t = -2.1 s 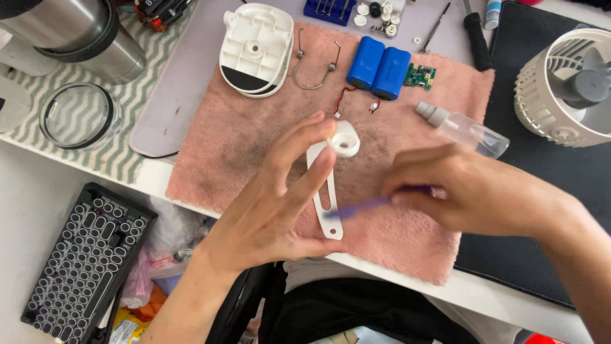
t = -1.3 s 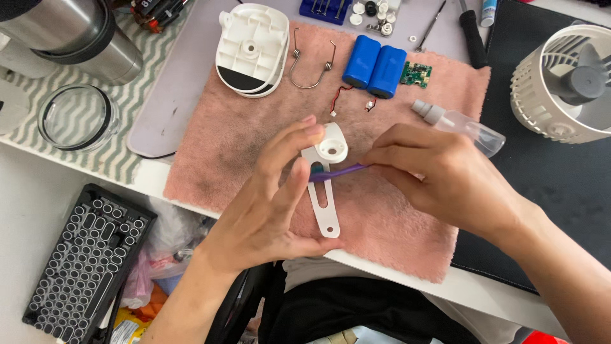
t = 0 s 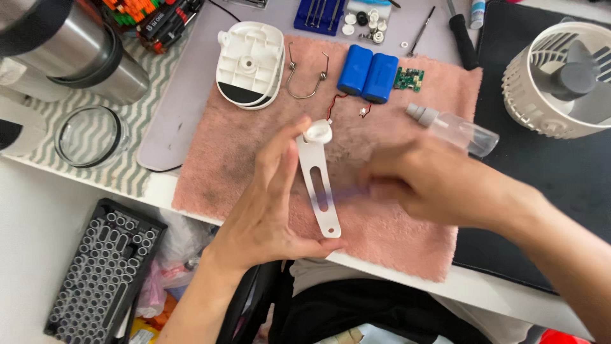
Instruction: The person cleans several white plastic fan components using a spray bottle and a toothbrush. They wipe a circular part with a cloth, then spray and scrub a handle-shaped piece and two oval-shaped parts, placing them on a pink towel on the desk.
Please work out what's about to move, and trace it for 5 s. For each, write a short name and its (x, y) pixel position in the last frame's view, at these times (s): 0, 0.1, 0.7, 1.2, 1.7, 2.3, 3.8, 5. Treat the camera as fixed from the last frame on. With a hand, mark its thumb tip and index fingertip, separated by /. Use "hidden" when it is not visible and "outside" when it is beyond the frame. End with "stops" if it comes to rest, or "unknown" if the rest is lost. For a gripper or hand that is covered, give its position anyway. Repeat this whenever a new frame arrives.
white curved fan bracket: (317, 172) (319, 176) (335, 187) (357, 213) (349, 172) (314, 161) (279, 159) (343, 196)
purple toothbrush: (361, 190) (371, 204) (457, 214) (492, 194) (382, 252) (379, 208) (380, 177) (394, 181)
left hand: (350, 243)/(294, 149) (353, 242)/(301, 154) (366, 262)/(335, 157) (233, 204)/(322, 133) (304, 223)/(298, 144) (281, 203)/(276, 140) (184, 187)/(304, 131) (282, 159)/(360, 182)
right hand: (377, 175)/(363, 173) (378, 198)/(364, 203) (471, 221)/(450, 215) (502, 213)/(490, 196) (399, 265)/(393, 247) (378, 225)/(379, 223) (381, 200)/(376, 193) (430, 188)/(408, 174)

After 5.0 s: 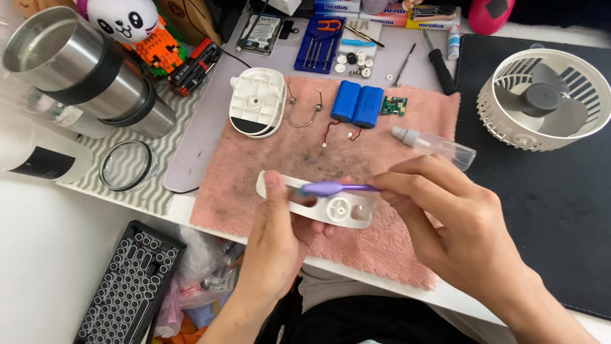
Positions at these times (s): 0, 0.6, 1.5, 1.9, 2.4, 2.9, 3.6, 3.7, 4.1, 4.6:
white curved fan bracket: (327, 204) (324, 191) (292, 175) (291, 170) (294, 181) (305, 181) (305, 175) (313, 175) (328, 178) (341, 159)
purple toothbrush: (363, 188) (359, 178) (365, 182) (340, 170) (338, 212) (352, 205) (376, 180) (374, 185) (380, 164) (427, 181)
left hand: (274, 175)/(342, 193) (341, 213)/(332, 157) (279, 184)/(284, 145) (269, 166)/(301, 140) (273, 166)/(309, 155) (279, 166)/(312, 153) (283, 164)/(315, 154) (291, 166)/(321, 157) (310, 175)/(341, 153) (349, 208)/(349, 177)
right hand: (392, 193)/(373, 183) (374, 187)/(363, 179) (385, 189)/(377, 181) (370, 173)/(359, 169) (375, 193)/(360, 192) (377, 199)/(344, 212) (389, 184)/(368, 192) (397, 182)/(365, 194) (407, 166)/(384, 174) (433, 188)/(415, 180)

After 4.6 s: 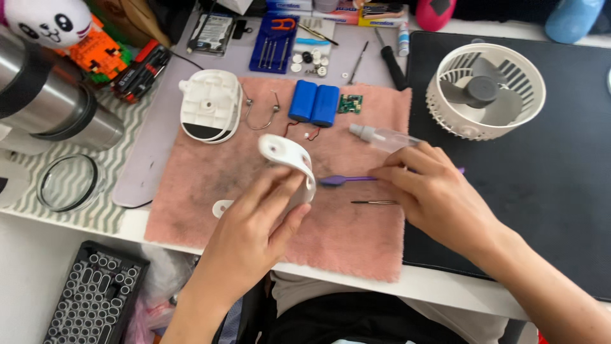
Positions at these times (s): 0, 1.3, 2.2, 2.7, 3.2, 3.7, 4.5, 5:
white curved fan bracket: (294, 161) (207, 190) (184, 160) (166, 179) (123, 157) (140, 168) (166, 144) (144, 182)
purple toothbrush: (374, 178) (298, 232) stops
pink towel: (323, 167) (289, 208) (290, 191) (296, 178) (298, 176) (302, 174) (309, 173) (309, 170)
left hand: (305, 210)/(304, 178) (151, 230)/(165, 223) (165, 241)/(159, 224) (163, 229)/(158, 222) (171, 234)/(154, 205) (167, 230)/(166, 199) (153, 239)/(145, 224) (154, 213)/(154, 198)
right hand: (389, 182)/(372, 175) (191, 186)/(203, 179) (162, 140)/(161, 129) (140, 149)/(145, 140) (131, 168)/(140, 167) (158, 184)/(161, 183) (162, 141)/(159, 124) (134, 192)/(131, 166)

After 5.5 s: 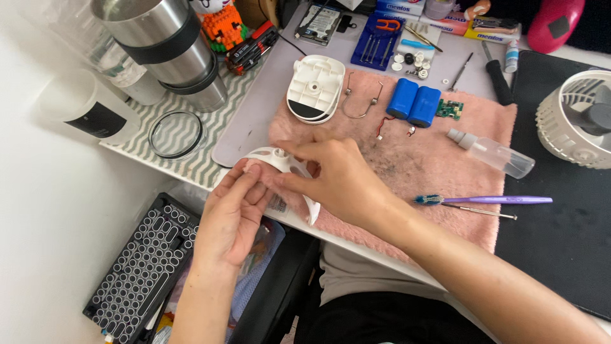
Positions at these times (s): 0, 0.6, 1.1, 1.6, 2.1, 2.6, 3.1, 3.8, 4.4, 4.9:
white curved fan bracket: (280, 161) (312, 180) (416, 166) (481, 210) outside outside outside outside outside outside
pink towel: (390, 167) (390, 160) (369, 178) (388, 157) stops
left hand: (255, 168)/(251, 160) (255, 175)/(250, 167) (247, 184)/(231, 158) (396, 198)/(394, 157) (525, 219)/(526, 178) (564, 232)/(562, 183) (609, 196)/(557, 145) (555, 274)/(571, 210) (493, 210)/(503, 196) (420, 209)/(437, 205)
right hand: (281, 178)/(280, 146) (309, 204)/(309, 165) (402, 182)/(384, 167) (475, 195)/(447, 215) (588, 198)/(531, 221) outside/(569, 223) (608, 248)/(572, 202) (552, 274)/(563, 216) outside outside

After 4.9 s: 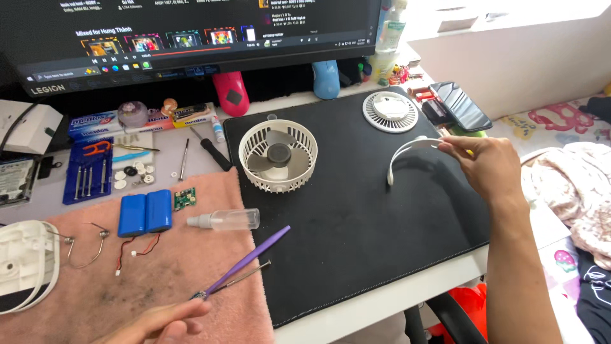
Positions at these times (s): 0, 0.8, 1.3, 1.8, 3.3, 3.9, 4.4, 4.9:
white curved fan bracket: (420, 141) (393, 138) hidden hidden (365, 136) stops
white oval clip part with round center hole: (19, 265) (19, 265) (19, 265) (9, 266) (197, 271) (192, 266) (196, 263) (159, 272)
left hand: (176, 323)/(201, 299) (146, 323)/(167, 303) outside/(28, 328) (27, 290)/outside (187, 332)/(106, 269) (184, 315)/(92, 268) (166, 320)/(77, 275) (141, 334)/(48, 264)
right hand: (439, 145)/(446, 135) (387, 149)/(413, 110) unknown

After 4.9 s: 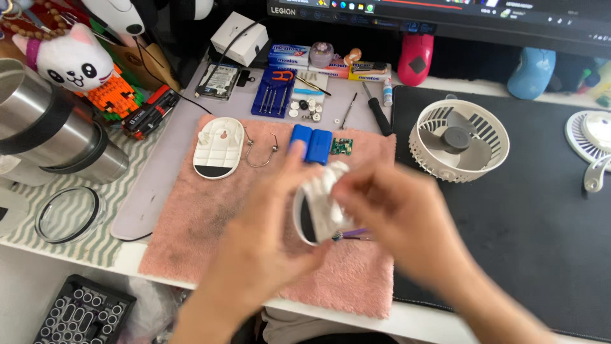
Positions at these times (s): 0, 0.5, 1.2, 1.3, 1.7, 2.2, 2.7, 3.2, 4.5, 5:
white oval clip part with round center hole: (323, 204) (237, 179) (236, 176) (236, 176) (233, 179) (224, 174) (252, 184) (249, 182) (234, 164) (235, 171)
metal tweezers: (313, 86) (313, 86) (313, 86) (313, 86) (302, 79) (332, 103) (316, 100) stops
light blue plastic pry tool: (308, 93) (308, 93) (333, 74) (334, 74) (336, 76) (338, 79) (341, 83) hidden (314, 80) (314, 80)
left hand: (330, 249)/(307, 161) (251, 218)/(226, 162) (249, 223)/(220, 178) (248, 223)/(218, 177) (244, 229)/(208, 184) (242, 226)/(204, 180) (265, 233)/(223, 189) (264, 227)/(227, 173) (259, 204)/(213, 130) (256, 217)/(216, 137)
right hand: (338, 189)/(341, 190) (303, 85)/(304, 84) (337, 79)/(339, 76) (335, 79)/(337, 78) (306, 83)/(314, 86) (328, 87)/(340, 93) (341, 92)/(351, 109) (327, 101)/(332, 104) (230, 183)/(223, 166) (227, 189)/(226, 175)

